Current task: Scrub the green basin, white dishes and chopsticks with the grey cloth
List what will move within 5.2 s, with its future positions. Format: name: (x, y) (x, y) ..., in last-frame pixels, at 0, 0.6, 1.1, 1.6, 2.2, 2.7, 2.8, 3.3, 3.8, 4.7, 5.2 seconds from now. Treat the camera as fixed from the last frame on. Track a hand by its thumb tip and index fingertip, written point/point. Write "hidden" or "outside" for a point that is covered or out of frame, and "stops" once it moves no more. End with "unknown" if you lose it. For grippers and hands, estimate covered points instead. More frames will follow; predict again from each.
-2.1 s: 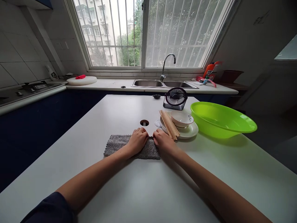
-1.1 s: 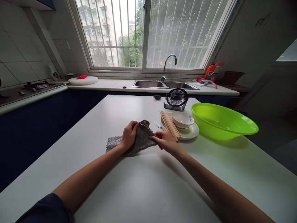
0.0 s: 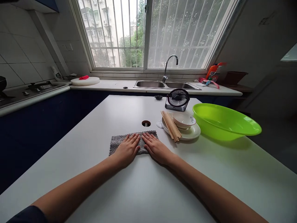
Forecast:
grey cloth: (135, 143) (135, 143) (137, 148) (137, 147) (137, 146) (136, 138) (135, 136) (130, 137) (127, 139) (133, 140) (132, 140)
left hand: (140, 146)/(141, 137) (128, 143)/(127, 133) (122, 138)/(126, 136) (134, 149)/(141, 146) (141, 167)/(145, 157) (131, 148)/(136, 147) (129, 145)/(132, 144) (120, 137)/(118, 144) (120, 137)/(118, 141) (131, 143)/(134, 133) (130, 144)/(133, 135)
right hand: (144, 145)/(140, 136) (144, 146)/(143, 136) (151, 142)/(147, 142) (154, 143)/(151, 140) (152, 142)/(152, 139) (153, 134)/(150, 134) (154, 137)/(148, 132) (134, 125)/(135, 128) (127, 135)/(121, 127) (140, 130)/(138, 131) (135, 127)/(134, 128)

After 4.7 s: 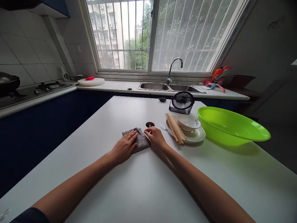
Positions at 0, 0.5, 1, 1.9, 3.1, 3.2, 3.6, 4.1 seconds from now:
grey cloth: (138, 140) (137, 140) (137, 140) (147, 130) (120, 117) (113, 117) (98, 124) (145, 120)
left hand: (136, 143)/(139, 134) (135, 144)/(138, 135) (135, 144)/(135, 134) (111, 137)/(116, 135) (91, 137)/(97, 134) (89, 136)/(95, 132) (83, 130)/(86, 126) (91, 133)/(94, 130)
right hand: (145, 130)/(143, 132) (139, 128)/(139, 129) (142, 127)/(140, 125) (140, 132)/(140, 126) (112, 118)/(114, 113) (107, 118)/(109, 113) (91, 128)/(92, 122) (138, 120)/(140, 116)

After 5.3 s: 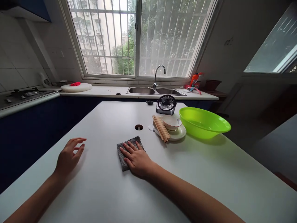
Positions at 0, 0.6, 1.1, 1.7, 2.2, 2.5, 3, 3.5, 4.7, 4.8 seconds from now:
grey cloth: (130, 152) (161, 161) (154, 162) (157, 163) (157, 160) (158, 159) (161, 158) (162, 165) (161, 159) (161, 160)
left hand: (84, 144)/(86, 141) (85, 145)/(88, 141) (134, 151)/(135, 145) (145, 154)/(144, 153) (150, 149)/(146, 143) (150, 150)/(146, 145) (154, 156)/(151, 152) (151, 153)/(149, 141) (149, 152)/(150, 156) (151, 153)/(151, 157)
right hand: (124, 158)/(120, 148) (158, 167)/(149, 154) (160, 156)/(152, 149) (162, 157)/(161, 155) (166, 159)/(162, 150) (167, 157)/(165, 151) (171, 155)/(169, 152) (169, 157)/(164, 153) (173, 159)/(175, 162) (173, 160)/(174, 162)

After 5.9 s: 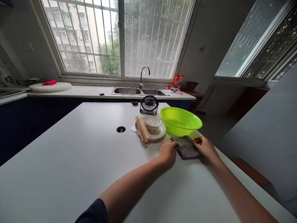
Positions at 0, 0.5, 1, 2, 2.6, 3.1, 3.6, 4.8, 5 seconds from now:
bundle of wooden chopsticks: (142, 129) (142, 129) (142, 129) (142, 129) (142, 129) (140, 129) (135, 122) (45, 146) (38, 152)
large white plate: (152, 131) (152, 131) (152, 131) (152, 131) (152, 131) (152, 131) (152, 131) (135, 133) (120, 139)
white bowl with red rim: (153, 123) (153, 123) (153, 123) (153, 123) (153, 123) (153, 123) (153, 123) (138, 123) (121, 127)
left hand: (176, 148)/(179, 147) (176, 149)/(180, 143) (126, 137)/(133, 133) (90, 166)/(97, 165) unknown
right hand: (192, 142)/(194, 141) (195, 141)/(193, 141) (158, 138)/(154, 136) (125, 158)/(121, 150) (126, 156)/(123, 148) (140, 132)/(140, 131) (136, 130)/(138, 126) (130, 144)/(128, 145) (118, 153)/(116, 156)

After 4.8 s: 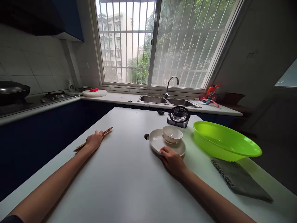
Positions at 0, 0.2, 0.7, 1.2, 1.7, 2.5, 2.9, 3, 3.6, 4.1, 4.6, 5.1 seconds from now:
bundle of wooden chopsticks: (94, 139) (90, 143) (68, 149) stops
large white plate: (167, 144) (153, 146) (134, 156) (134, 155) (134, 155) (134, 155) (133, 147) (132, 142) (111, 128) (94, 132) stops
white bowl with red rim: (172, 134) (156, 135) (135, 139) (112, 133) (85, 145) (75, 150) stops
small white dish: hidden (156, 142) (136, 148) (137, 145) (124, 140) (111, 155) stops
green plastic basin: (225, 141) (225, 141) (225, 141) (225, 141) (225, 141) (225, 141) (225, 141) (225, 141) (225, 141) (225, 141) (187, 129) (132, 124)
left hand: (105, 135)/(102, 136) (103, 138)/(99, 137) (128, 151)/(133, 140) (115, 143)/(115, 144) (91, 155)/(91, 159) (105, 134)/(103, 134) (103, 142)/(109, 138) (103, 142)/(110, 140) (104, 136)/(107, 137) unknown
right hand: (161, 154)/(159, 155) (150, 161)/(148, 163) (136, 175)/(133, 178) (137, 173)/(135, 168) (130, 146)/(127, 150) (118, 169)/(117, 159) (140, 163)/(136, 169) (139, 158)/(137, 163) (118, 141)/(115, 141) (190, 132)/(194, 126) (178, 144)/(179, 145) (132, 135)/(132, 134)

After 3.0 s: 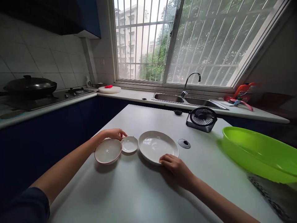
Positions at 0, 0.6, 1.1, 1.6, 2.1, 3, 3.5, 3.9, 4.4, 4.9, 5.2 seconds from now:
grey cloth: (277, 199) (277, 199) (277, 199) (277, 199) (277, 199) (253, 187) (144, 143) (144, 144) (135, 140) (134, 139) (137, 139)
large white plate: (158, 147) (134, 129) (122, 133) stops
small white dish: (129, 145) (129, 145) (129, 145) (129, 145) (129, 145) (129, 145) (129, 145) (129, 145) (129, 145) (129, 145) (135, 153)
green plastic basin: (264, 155) (264, 155) (264, 155) (220, 136) (151, 124) stops
left hand: (122, 141)/(127, 138) (123, 134)/(125, 136) unknown
right hand: (162, 163)/(159, 168) (136, 141)/(133, 141) (223, 139)/(228, 133) (211, 154)/(211, 155) (152, 137)/(151, 135) (234, 181)/(223, 165) (137, 146)/(130, 140) (141, 151)/(134, 140) (136, 144)/(133, 137) (134, 141)/(130, 133) (148, 144)/(143, 136)

